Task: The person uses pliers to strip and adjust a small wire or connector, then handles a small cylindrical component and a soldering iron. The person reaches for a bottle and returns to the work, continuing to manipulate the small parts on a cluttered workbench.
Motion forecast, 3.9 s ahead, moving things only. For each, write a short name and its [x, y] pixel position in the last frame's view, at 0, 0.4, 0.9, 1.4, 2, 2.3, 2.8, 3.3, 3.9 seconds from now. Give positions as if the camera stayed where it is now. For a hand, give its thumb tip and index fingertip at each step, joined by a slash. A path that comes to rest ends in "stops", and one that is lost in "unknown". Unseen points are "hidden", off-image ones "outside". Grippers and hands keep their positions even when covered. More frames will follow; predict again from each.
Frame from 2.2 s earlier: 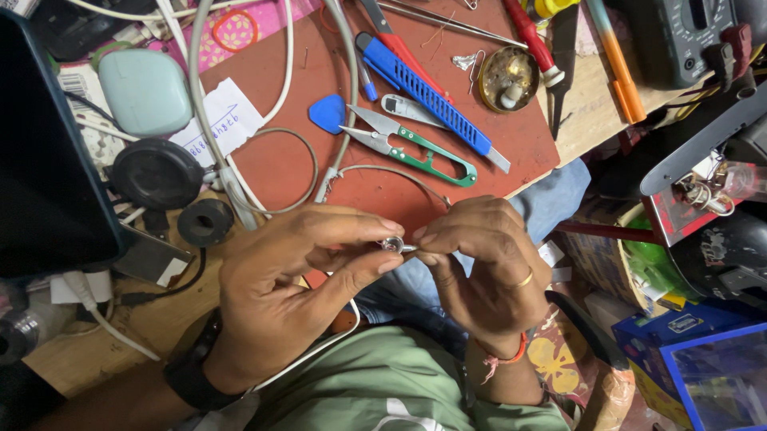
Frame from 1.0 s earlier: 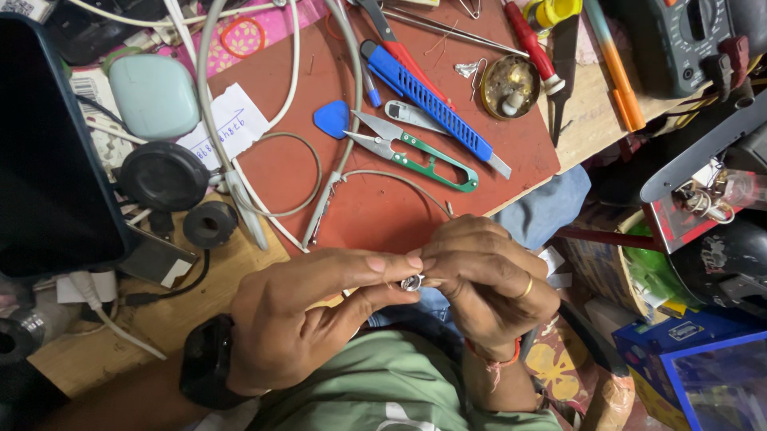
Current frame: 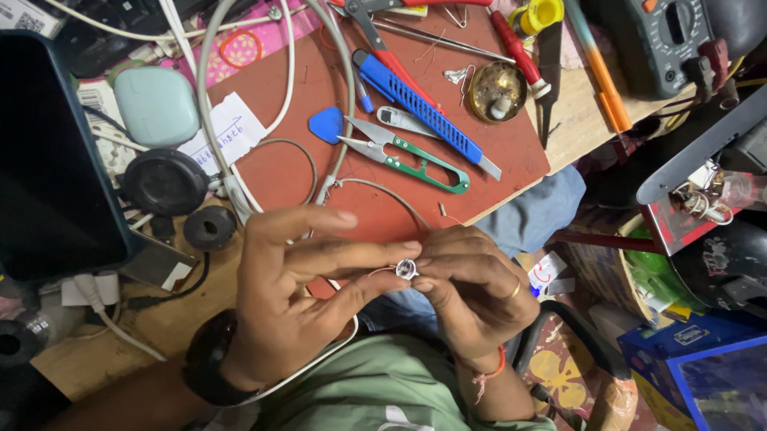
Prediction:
open earbud with white cable: [406, 269] [408, 260] [401, 263] [409, 269] [408, 271] [405, 271] [409, 271] [412, 276] [411, 284]
left hand: [394, 278]/[374, 235] [394, 274]/[374, 212] [389, 282]/[378, 226] [394, 286]/[401, 261] [394, 287]/[397, 265] [395, 286]/[398, 264] [392, 281]/[399, 261] stops
right hand: [414, 273]/[432, 262] [426, 264]/[444, 239] [434, 250]/[433, 244] [433, 245]/[432, 242] [437, 249]/[445, 241] [439, 270]/[452, 259] [404, 279]/[422, 270] [417, 295]/[436, 274] [431, 264]/[430, 257]

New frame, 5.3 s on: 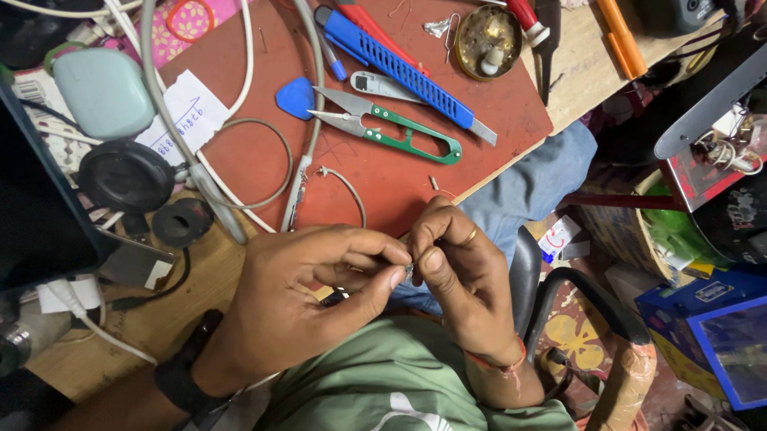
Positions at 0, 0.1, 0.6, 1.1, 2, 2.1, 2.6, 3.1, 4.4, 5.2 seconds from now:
open earbud with white cable: [409, 271] [408, 270] [405, 261] [406, 260] [403, 263] [403, 261] [389, 262] [391, 263] [389, 248] [397, 257]
green-handled thread snips: [388, 125] [388, 125] [388, 125] [388, 125] [388, 125] [388, 125] [388, 125] [388, 125] [382, 122] [445, 267]
left hand: [391, 275]/[397, 250] [390, 275]/[397, 249] [393, 279]/[396, 252] [393, 278]/[401, 254] [389, 277]/[397, 253] [388, 276]/[397, 252] [390, 279]/[396, 252] [391, 281]/[395, 251] [377, 256]/[396, 232] [385, 265]/[402, 249]
right hand: [423, 252]/[415, 254] [422, 252]/[415, 252] [421, 250]/[415, 248] [446, 240]/[436, 237] [413, 262]/[425, 250] [413, 259]/[424, 248] [443, 245]/[442, 246] [412, 258]/[426, 246] [403, 153]/[422, 119] [463, 272]/[437, 264]

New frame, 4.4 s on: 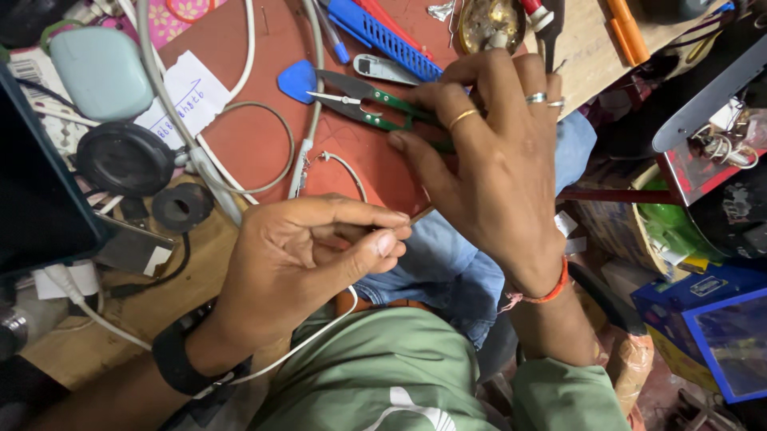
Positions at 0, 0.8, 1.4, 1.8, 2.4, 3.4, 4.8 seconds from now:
open earbud with white cable: [389, 236] [398, 245] [394, 248] [396, 249] [403, 245] [383, 234] [395, 233]
green-handled thread snips: [383, 108] [446, 255] [426, 256] [426, 255] [508, 212] [382, 144] [382, 144]
small whitish earbud cap: [496, 41] hidden hidden hidden hidden [503, 42] [442, 138]
left hand: [378, 244]/[397, 221] [387, 252]/[403, 237] [389, 264]/[402, 241] [391, 263]/[402, 243] [389, 253]/[409, 237] [367, 244]/[378, 224] [385, 250]/[392, 224]
right hand: [404, 141]/[424, 105] [464, 260]/[438, 254] [442, 260]/[428, 257] [441, 259]/[431, 260] [520, 211]/[491, 204] [510, 43]/[523, 18] [494, 65]/[498, 14]

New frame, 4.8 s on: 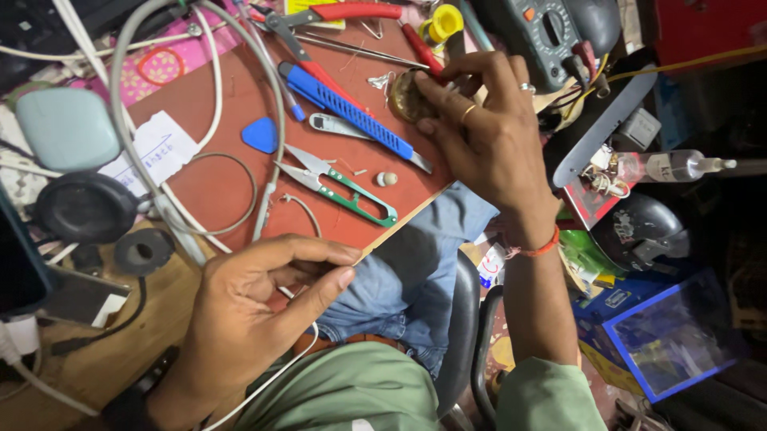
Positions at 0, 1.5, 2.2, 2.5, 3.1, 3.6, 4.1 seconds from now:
open earbud with white cable: [350, 266] hidden [354, 237] [358, 245] [362, 252] [369, 257] [367, 259]
left hand: [342, 282]/[347, 258] [284, 243]/[289, 226] [339, 257]/[347, 225] [344, 260]/[348, 235] [353, 269]/[349, 250] [357, 270]/[353, 253] [357, 277]/[355, 257]
right hand: [423, 122]/[422, 84] [385, 133]/[394, 74] [378, 243]/[380, 221] [373, 246]/[378, 224] [377, 255]/[381, 235] [394, 251]/[397, 240] [382, 263]/[388, 252]

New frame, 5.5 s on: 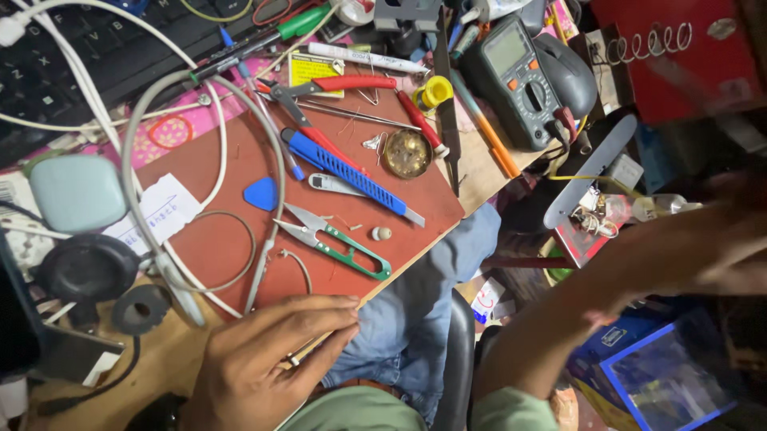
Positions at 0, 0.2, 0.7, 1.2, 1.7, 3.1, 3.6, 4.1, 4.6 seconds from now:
open earbud with white cable: [294, 359] [289, 357] [318, 332] [344, 309] [283, 263] [337, 316] stops
green-handled thread snips: [333, 241] [333, 241] [345, 227] [349, 216] stops
orange and yellow soldering iron: hidden [637, 213] [534, 86] [601, 111] [475, 229] [495, 370] [486, 364] stops
yellow solder wire spool: [434, 91] [434, 91] [436, 92] [465, 113] [360, 264] stops
left hand: [351, 327]/[344, 311] [346, 325]/[339, 310] [335, 319]/[360, 278] [350, 319]/[353, 279] [285, 276]/[254, 237] [341, 328]/[335, 290] stops

